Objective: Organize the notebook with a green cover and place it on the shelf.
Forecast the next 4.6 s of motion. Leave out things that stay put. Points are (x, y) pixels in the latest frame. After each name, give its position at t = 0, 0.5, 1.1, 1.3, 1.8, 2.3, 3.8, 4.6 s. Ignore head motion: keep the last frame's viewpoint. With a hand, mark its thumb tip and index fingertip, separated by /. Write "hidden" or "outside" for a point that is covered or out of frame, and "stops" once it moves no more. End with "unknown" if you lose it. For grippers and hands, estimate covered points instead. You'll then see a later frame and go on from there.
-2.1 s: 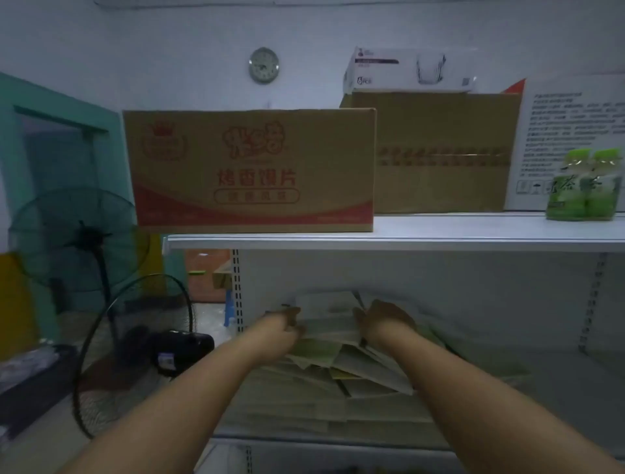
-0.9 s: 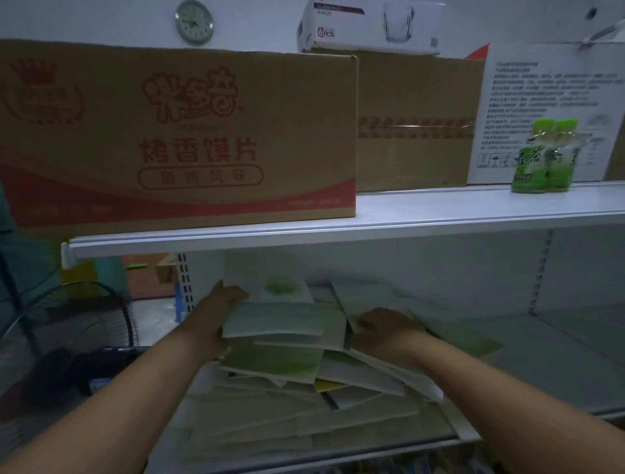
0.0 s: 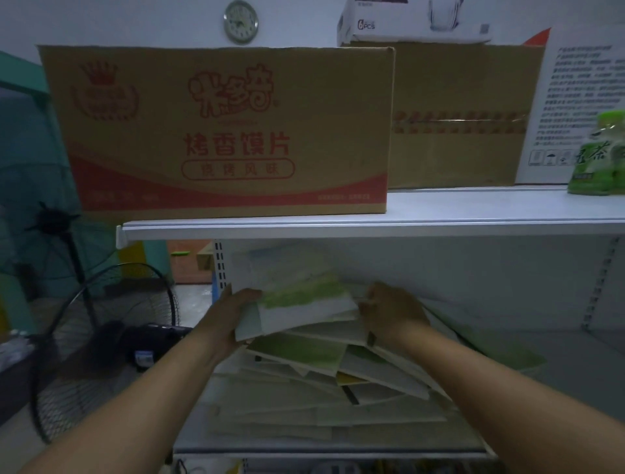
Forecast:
white notebook with pale teal band: (248, 323) (220, 316) (443, 325) (589, 363) hidden hidden hidden hidden
white notebook with green meadow band: (300, 288) (277, 290) (467, 353) outside outside outside hidden hidden
white notebook with red and green landscape: (359, 308) (354, 305) (539, 342) outside outside outside outside outside
left hand: (264, 293)/(261, 277) (242, 292)/(249, 278) (463, 324)/(465, 329) (619, 386)/outside outside outside outside outside
right hand: (361, 298)/(366, 301) (365, 300)/(365, 302) (575, 355)/(557, 347) outside outside outside outside outside

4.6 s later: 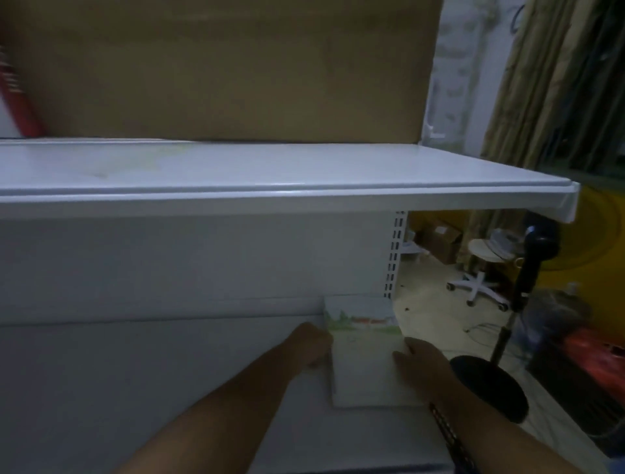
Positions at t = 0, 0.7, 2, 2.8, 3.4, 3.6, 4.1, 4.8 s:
left hand: (329, 342)/(328, 350) outside unknown
right hand: (394, 350)/(403, 341) outside outside outside outside outside outside outside

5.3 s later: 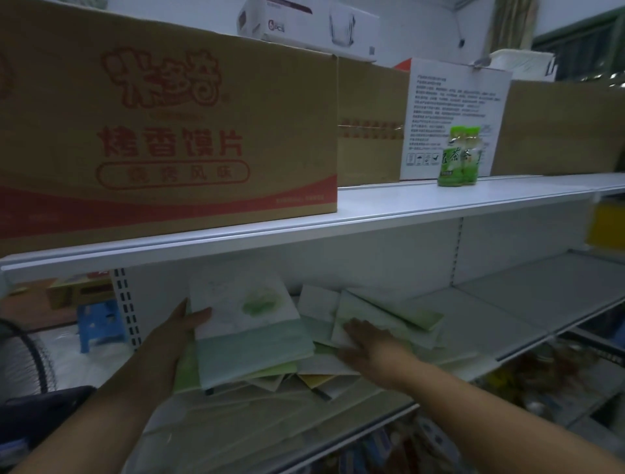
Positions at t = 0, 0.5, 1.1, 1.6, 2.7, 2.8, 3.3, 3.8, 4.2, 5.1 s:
green landscape notebook: (187, 371) (227, 375) (559, 414) outside hidden hidden hidden hidden hidden hidden
white notebook with pale teal band: (247, 321) (272, 342) (533, 406) hidden hidden hidden hidden hidden hidden hidden
white notebook with green meadow band: (376, 323) (376, 290) (609, 348) outside outside outside outside (624, 247) (617, 252) hidden
left hand: (214, 307)/(216, 291) (281, 296)/(274, 275) (563, 333)/(538, 324) (618, 307)/outside outside outside outside/(624, 256) (611, 255)/(601, 254) (624, 237)/(591, 248) outside
right hand: (334, 345)/(345, 316) (355, 316)/(338, 302) (617, 364)/(600, 352) outside outside outside outside outside/(616, 249) (622, 254)/(611, 256) (603, 316)/(566, 309)

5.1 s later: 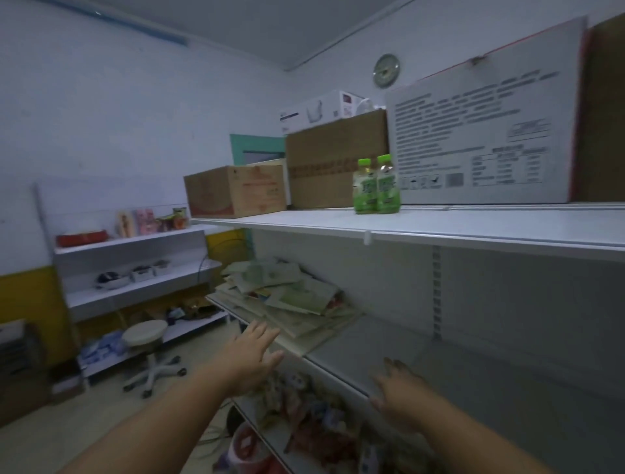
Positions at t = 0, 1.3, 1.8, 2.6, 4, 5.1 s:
white notebook with pale teal band: hidden (248, 273) (250, 268) (224, 248) (199, 275) (277, 424)
green landscape notebook: hidden (223, 258) (230, 258) (221, 264) (213, 261) outside
white notebook with green meadow band: hidden hidden hidden hidden (239, 266) (322, 412)
left hand: (285, 348)/(281, 322) (214, 283)/(221, 274) (221, 256)/(226, 256) (222, 245)/(227, 242) (209, 255)/(216, 257) (313, 387)/(327, 375)
right hand: (365, 391)/(370, 371) (247, 278)/(260, 271) (250, 273)/(251, 274) (218, 256)/(239, 248) (235, 278)/(238, 266) (317, 447)/(333, 444)

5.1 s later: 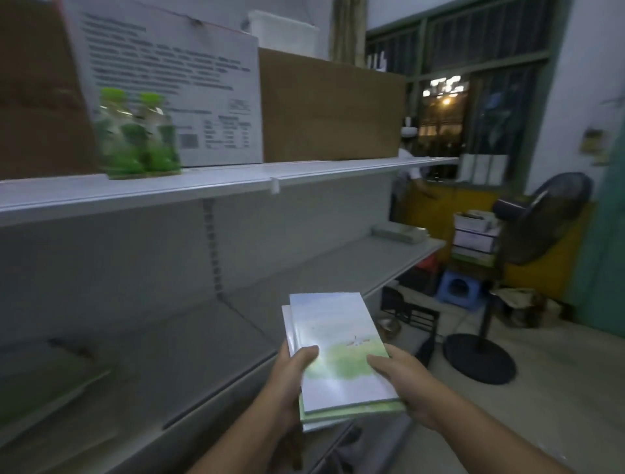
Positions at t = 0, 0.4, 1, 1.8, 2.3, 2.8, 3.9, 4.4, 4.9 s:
white notebook with pale teal band: (322, 424) (369, 333) hidden hidden hidden hidden hidden hidden hidden
green landscape notebook: (352, 410) (392, 341) (433, 293) hidden hidden hidden hidden hidden hidden
white notebook with green meadow band: (340, 350) (382, 296) (422, 262) (410, 232) (403, 226) (407, 224) hidden hidden hidden
green landscape notebook: hidden hidden hidden hidden hidden hidden (15, 386) (15, 386) outside
left hand: (315, 352)/(311, 332) (369, 296)/(377, 295) (402, 240)/(418, 255) (398, 230)/(401, 230) (393, 228)/(389, 236) (404, 224)/(392, 227) (300, 382)/(241, 392) (68, 457)/outside outside
right hand: (366, 361)/(358, 354) (400, 296)/(395, 284) (440, 260)/(433, 250) (426, 228)/(419, 225) (413, 223)/(406, 223) (416, 223)/(412, 230) (296, 395)/(249, 388) (91, 423)/(40, 413) (7, 434)/outside

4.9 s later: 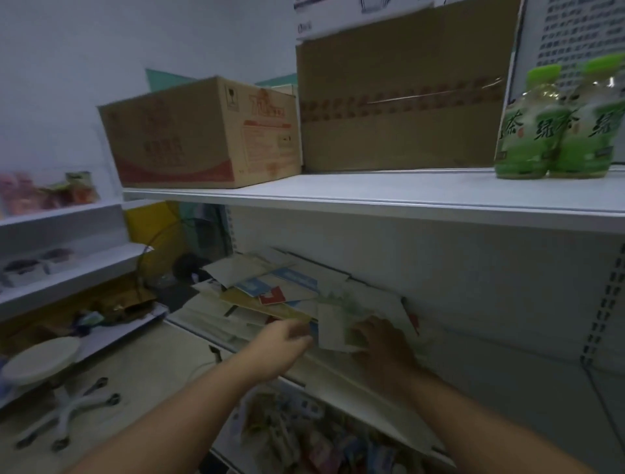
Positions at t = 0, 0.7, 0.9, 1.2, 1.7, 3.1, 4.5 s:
green landscape notebook: (356, 318) (282, 297) (248, 280) (207, 297) hidden outside hidden
white notebook with red and green landscape: hidden (347, 309) (332, 284) (221, 267) (174, 274) outside hidden
left hand: (314, 333)/(313, 321) (271, 288)/(280, 285) (233, 268)/(242, 269) (215, 248)/(226, 261) (151, 261)/(160, 260) outside unknown
right hand: (352, 344)/(350, 324) (318, 348)/(313, 307) (326, 294)/(329, 262) (214, 309)/(208, 270) (213, 270)/(225, 257) outside unknown

